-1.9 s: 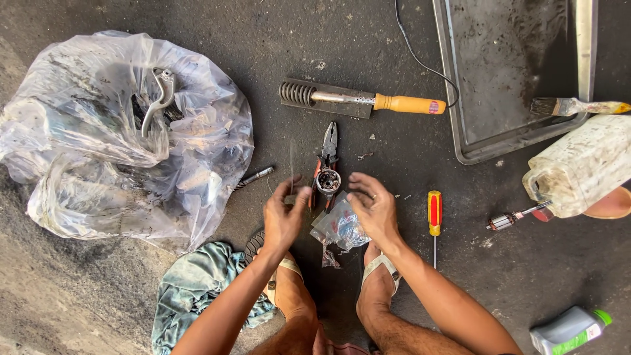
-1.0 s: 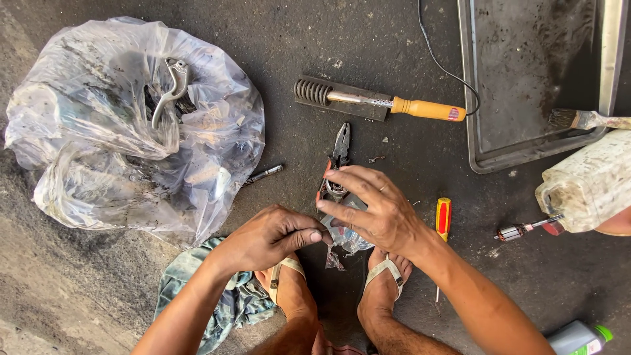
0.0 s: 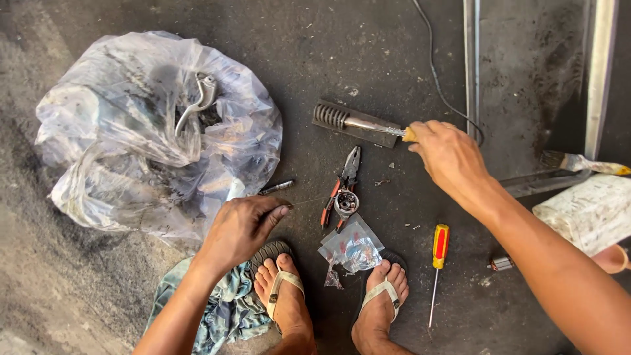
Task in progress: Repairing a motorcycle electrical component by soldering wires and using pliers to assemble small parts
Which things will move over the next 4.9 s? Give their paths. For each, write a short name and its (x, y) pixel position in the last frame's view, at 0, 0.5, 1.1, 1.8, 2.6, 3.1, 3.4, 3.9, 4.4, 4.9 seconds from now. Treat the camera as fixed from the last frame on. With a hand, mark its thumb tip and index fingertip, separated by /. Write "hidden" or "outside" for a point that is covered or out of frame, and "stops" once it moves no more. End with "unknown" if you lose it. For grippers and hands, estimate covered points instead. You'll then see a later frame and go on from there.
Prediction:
soldering iron with wooden handle: (402, 133) (444, 165) (431, 205) (424, 204) (424, 203) (423, 203) (423, 204) (422, 203) (426, 193) (427, 201)
thin solder wire: (293, 204) (286, 199) (297, 206) (304, 212) (304, 211) (307, 212) (308, 213) (308, 213) (301, 194) (296, 180)
left hand: (285, 209)/(281, 219) (277, 207)/(278, 200) (290, 215)/(291, 206) (299, 219)/(300, 211) (297, 218)/(299, 211) (300, 220)/(302, 213) (302, 221)/(303, 214) (302, 221)/(304, 213) (301, 199)/(301, 193) (317, 212)/(317, 205)
right hand: (412, 148)/(414, 130) (466, 171)/(456, 155) (452, 224)/(447, 201) (447, 222)/(440, 198) (447, 220)/(441, 197) (447, 220)/(440, 197) (446, 221)/(439, 198) (446, 221)/(438, 197) (447, 210)/(443, 189) (451, 211)/(443, 193)

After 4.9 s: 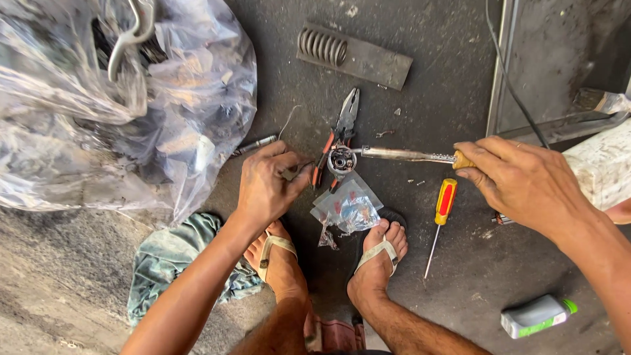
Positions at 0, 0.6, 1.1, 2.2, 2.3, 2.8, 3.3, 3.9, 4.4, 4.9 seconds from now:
soldering iron with wooden handle: (444, 159) (434, 154) (430, 152) (424, 148) stops
left hand: (307, 173)/(308, 164) (314, 172)/(314, 167) (312, 170)/(311, 166) (314, 170)/(314, 164) (314, 171)/(314, 164) (314, 170)/(315, 163) (316, 170)/(316, 163) (320, 167)/(319, 163) (325, 164)/(318, 163) (327, 165)/(323, 158)
right hand: (471, 170)/(464, 148) (463, 156)/(456, 135) (457, 153)/(455, 133) (448, 145)/(448, 124) stops

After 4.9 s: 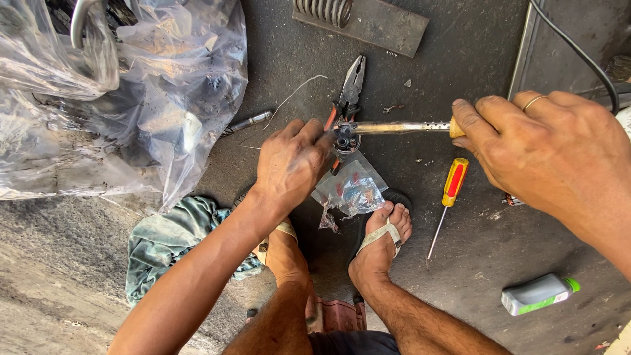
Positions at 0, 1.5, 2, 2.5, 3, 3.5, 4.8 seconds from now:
left hand: (330, 145)/(325, 137) (322, 146)/(317, 144) (321, 145)/(316, 144) (324, 143)/(320, 142) (326, 145)/(327, 135) (326, 149)/(330, 127) (278, 159)/(287, 148)

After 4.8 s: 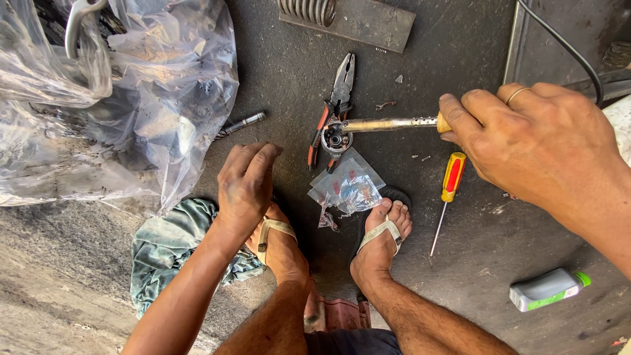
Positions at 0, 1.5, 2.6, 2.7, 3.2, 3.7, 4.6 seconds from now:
soldering iron with wooden handle: (427, 121) (457, 96) (445, 113) (445, 113) (436, 122) (432, 122) (378, 121)
thin solder wire: hidden (281, 108) (270, 110) (288, 126) (298, 111) (297, 116) (285, 116)
left hand: (271, 159)/(278, 148) (296, 138)/(292, 133) (328, 139)/(320, 118) (324, 144)/(309, 112) (332, 164)/(328, 127) (332, 163)/(327, 136) (323, 149)/(323, 144)
right hand: (459, 119)/(459, 92) (477, 125)/(485, 91) (461, 142)/(468, 108) (461, 142)/(468, 108) (450, 151)/(457, 125) (447, 153)/(454, 124) (389, 162)/(394, 129)

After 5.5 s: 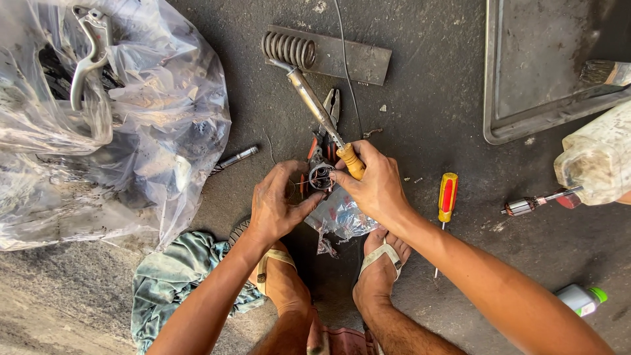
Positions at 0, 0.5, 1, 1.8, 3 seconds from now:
soldering iron with wooden handle: (334, 136) (336, 136) (327, 142) (321, 141) outside
round metal motor end cap: (321, 177) (320, 180) (306, 182) (296, 178) (237, 343)
left hand: (320, 196)/(304, 168) (323, 201)/(301, 165) (312, 203)/(282, 168) (308, 196)/(278, 167) (251, 324)/(201, 293)
right hand: (337, 176)/(344, 155) (341, 177)/(343, 156) (330, 186)/(333, 162) (321, 187)/(328, 162) outside

